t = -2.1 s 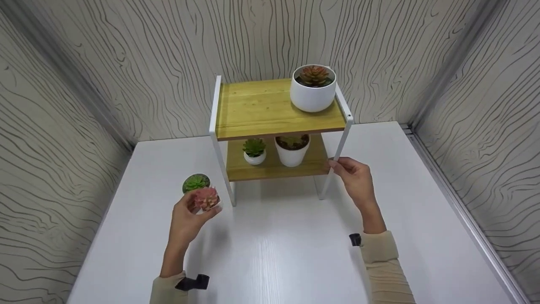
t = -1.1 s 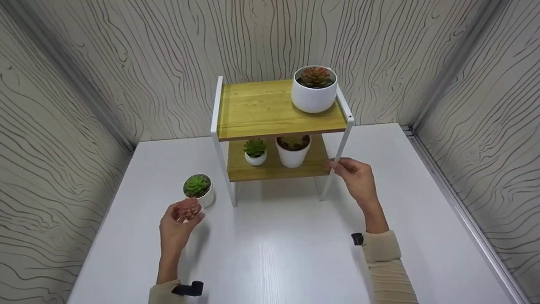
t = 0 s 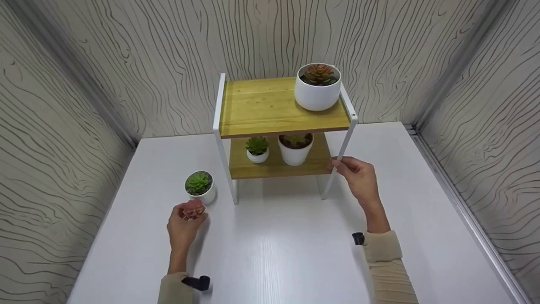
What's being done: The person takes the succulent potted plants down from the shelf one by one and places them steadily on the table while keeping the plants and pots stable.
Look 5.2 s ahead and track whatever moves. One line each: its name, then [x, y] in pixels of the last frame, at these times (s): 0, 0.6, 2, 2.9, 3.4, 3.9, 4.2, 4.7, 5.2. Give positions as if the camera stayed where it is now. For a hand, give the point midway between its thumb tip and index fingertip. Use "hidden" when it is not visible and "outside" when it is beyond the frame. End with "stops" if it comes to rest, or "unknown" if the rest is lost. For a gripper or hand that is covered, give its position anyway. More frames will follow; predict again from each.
left hand: [203, 217] [204, 220] [206, 224] [199, 208] [206, 194] [214, 178] [219, 172] [223, 165] [226, 164]
right hand: [339, 168] [339, 168] [338, 169] [338, 168] [339, 168] [340, 167] [344, 162] [363, 146] [371, 126]

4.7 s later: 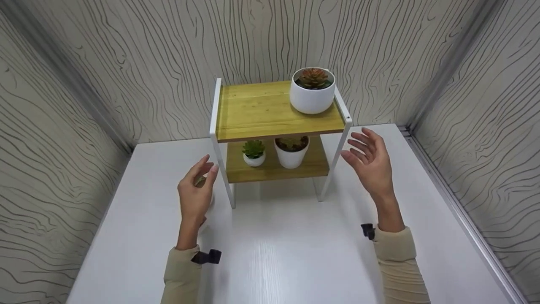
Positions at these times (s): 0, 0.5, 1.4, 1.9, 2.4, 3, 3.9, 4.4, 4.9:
left hand: [219, 169] [223, 168] [227, 167] stops
right hand: [358, 148] [365, 128] [343, 106] [327, 94] [321, 90] [317, 91] [312, 92] [313, 89] [320, 84]

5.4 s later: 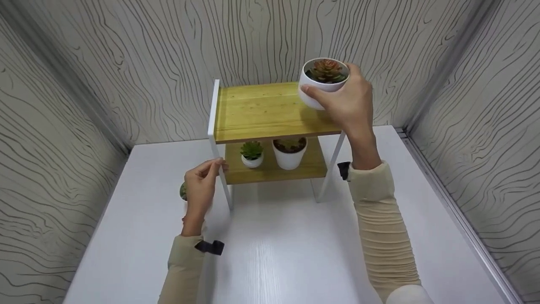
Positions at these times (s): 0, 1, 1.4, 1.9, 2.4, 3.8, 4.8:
reddish succulent in round white pot: [323, 84] [340, 96] [341, 112] [340, 137] [347, 162] [364, 193] [364, 174]
right hand: [329, 84] [345, 96] [346, 113] [349, 139] [354, 165] [370, 198] [372, 179]

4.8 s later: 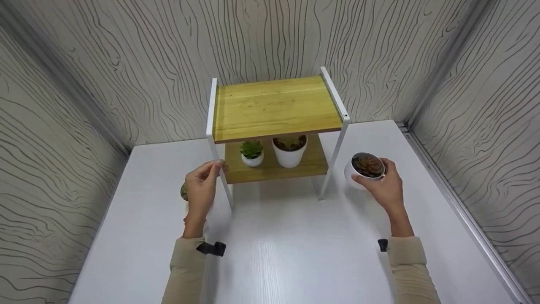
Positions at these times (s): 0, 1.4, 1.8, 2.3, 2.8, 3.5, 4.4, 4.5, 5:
right hand: [374, 175] [366, 170] [367, 170] [367, 170] [368, 170] [372, 166] [364, 178] [364, 180] [352, 192]

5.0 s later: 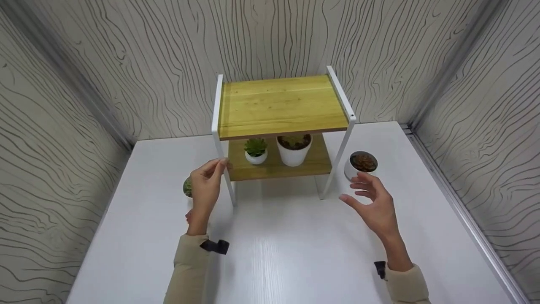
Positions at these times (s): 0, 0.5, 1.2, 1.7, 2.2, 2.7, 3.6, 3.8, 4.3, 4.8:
right hand: [355, 193] [343, 194] [324, 176] [316, 167] [308, 156] [304, 146] [299, 144] stops

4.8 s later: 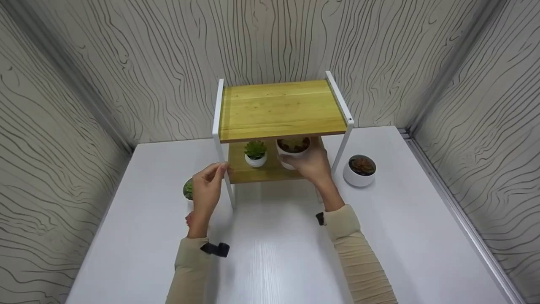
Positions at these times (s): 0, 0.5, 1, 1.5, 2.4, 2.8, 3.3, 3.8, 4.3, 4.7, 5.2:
lime-green succulent in tapered white pot: [293, 152] [293, 152] [294, 151] [295, 151] [298, 156] [298, 161] [299, 174] [298, 190] [304, 199] [314, 206] [331, 203]
right hand: [301, 146] [300, 147] [301, 147] [301, 149] [303, 156] [303, 164] [304, 181] [303, 197] [308, 208] [318, 214] [335, 212]

